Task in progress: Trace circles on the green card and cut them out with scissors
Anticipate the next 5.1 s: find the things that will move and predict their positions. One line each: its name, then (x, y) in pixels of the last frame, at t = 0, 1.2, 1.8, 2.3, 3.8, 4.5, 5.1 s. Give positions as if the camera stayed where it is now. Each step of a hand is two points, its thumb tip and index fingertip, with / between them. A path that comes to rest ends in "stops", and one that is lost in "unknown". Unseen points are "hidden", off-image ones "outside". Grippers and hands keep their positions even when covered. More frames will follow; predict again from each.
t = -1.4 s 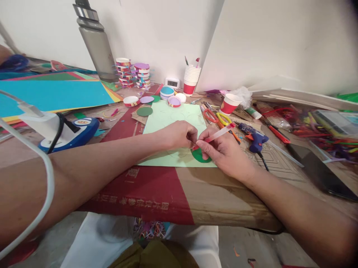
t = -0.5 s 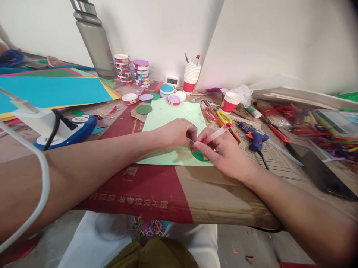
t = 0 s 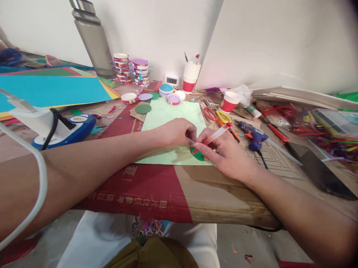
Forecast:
red and white pen: (214, 137) (215, 137) (246, 114) (234, 117) hidden hidden hidden
dark green circle template: (199, 152) (199, 152) (200, 145) (200, 148) (151, 94) hidden hidden
left hand: (195, 147)/(192, 146) (195, 147)/(192, 145) (194, 142)/(195, 142) (200, 160)/(204, 138) (152, 105)/(153, 106) (158, 111)/(157, 112) (150, 102)/(156, 104)
right hand: (196, 146)/(199, 152) (198, 149)/(202, 156) (223, 116)/(217, 123) (214, 120)/(211, 128) (208, 131)/(214, 139) (213, 128)/(213, 134) (174, 114)/(177, 114)

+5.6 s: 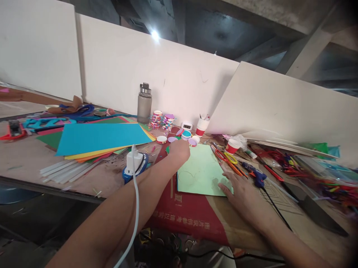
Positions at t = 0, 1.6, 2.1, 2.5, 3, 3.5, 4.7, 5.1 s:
light green card with traced circles: (201, 169) (223, 137) (226, 124) (209, 112) (207, 112) (206, 114) (212, 119) (210, 119)
left hand: (189, 150)/(185, 149) (182, 115)/(186, 117) (186, 113)/(188, 107) (178, 112)/(174, 108) (178, 112)/(177, 109) (179, 113)/(176, 111) (209, 142)/(207, 135) (209, 147)/(206, 139)
right hand: (221, 184)/(219, 172) (260, 160)/(252, 147) unknown

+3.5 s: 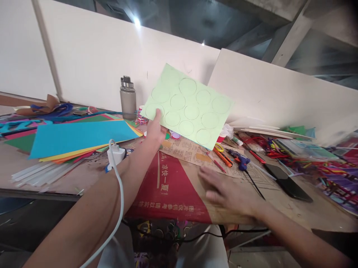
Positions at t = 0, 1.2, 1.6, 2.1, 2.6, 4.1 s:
light green card with traced circles: (187, 106) (191, 111) (189, 111) (194, 113) (193, 113) (175, 106)
left hand: (160, 106)/(158, 105) (191, 133)/(190, 127) (191, 138)/(189, 131) (188, 136)/(187, 124) (189, 137)/(187, 125) (181, 129)/(178, 118)
right hand: (207, 199)/(195, 176) (217, 136)/(210, 132) (213, 138)/(207, 137) (210, 141)/(207, 140) unknown

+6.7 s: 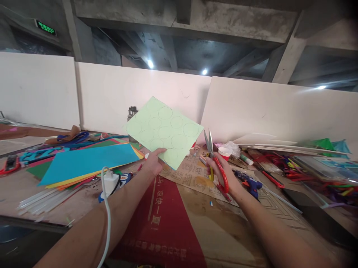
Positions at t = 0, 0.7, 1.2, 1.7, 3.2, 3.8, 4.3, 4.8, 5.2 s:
light green card with traced circles: (164, 132) (163, 131) (162, 130) (168, 131) (170, 130) (174, 130) stops
red and yellow scissors: (215, 162) (211, 164) (205, 174) (202, 174) stops
left hand: (166, 149)/(164, 141) (166, 148)/(163, 141) (167, 148)/(163, 139) (170, 149)/(169, 142) (172, 150)/(172, 142) (175, 151)/(175, 141) stops
right hand: (205, 159)/(208, 162) (200, 161)/(204, 166) (194, 172)/(201, 177) (191, 176)/(201, 182) (191, 176)/(202, 183) (191, 176)/(201, 182) (189, 178)/(202, 185) (192, 176)/(204, 185) (193, 179)/(201, 185)

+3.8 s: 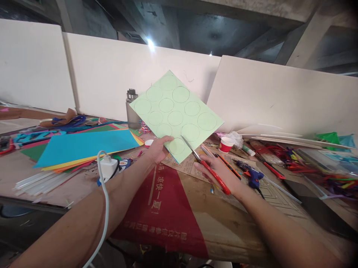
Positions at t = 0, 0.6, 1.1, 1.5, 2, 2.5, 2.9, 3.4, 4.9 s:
light green card with traced circles: (176, 115) (177, 115) (177, 117) (177, 116) (176, 117) (181, 115) (183, 117) (158, 110) (169, 121)
left hand: (176, 138)/(176, 128) (176, 138)/(176, 128) (176, 139)/(176, 128) (176, 139)/(176, 130) (176, 139)/(176, 129) (180, 142)/(179, 130) (172, 133)/(174, 127) (164, 126)/(162, 125) (179, 126)/(182, 130)
right hand: (193, 164)/(202, 170) (191, 166)/(204, 173) (194, 164)/(205, 173) (195, 167)/(202, 173) (196, 166)/(204, 172) (196, 165)/(202, 173) (197, 167)/(206, 171) (199, 161)/(205, 165) (195, 156)/(200, 163)

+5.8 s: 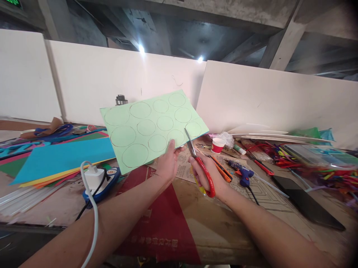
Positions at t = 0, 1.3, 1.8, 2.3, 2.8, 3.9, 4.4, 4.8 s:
light green card with traced circles: (154, 129) (158, 124) (164, 124) (176, 127) (157, 123) (193, 138) (208, 121) (175, 113)
red and yellow scissors: (199, 161) (201, 160) (219, 145) (216, 145) (204, 157) (225, 144) (220, 153) (215, 143)
small light green card piece: hidden hidden (186, 137) (195, 147) (189, 163) (189, 178) stops
left hand: (174, 138)/(178, 140) (171, 138)/(172, 136) (167, 137)/(165, 130) (173, 140)/(172, 129) (161, 134)/(160, 128) (164, 132)/(168, 130) (185, 144)/(181, 134) (161, 133)/(156, 125)
right hand: (187, 160)/(193, 167) (190, 155)/(196, 167) (206, 143)/(213, 145) (205, 145)/(209, 140) (194, 161)/(198, 154) (211, 144)/(211, 139) (214, 141)/(219, 138) (206, 146)/(209, 139)

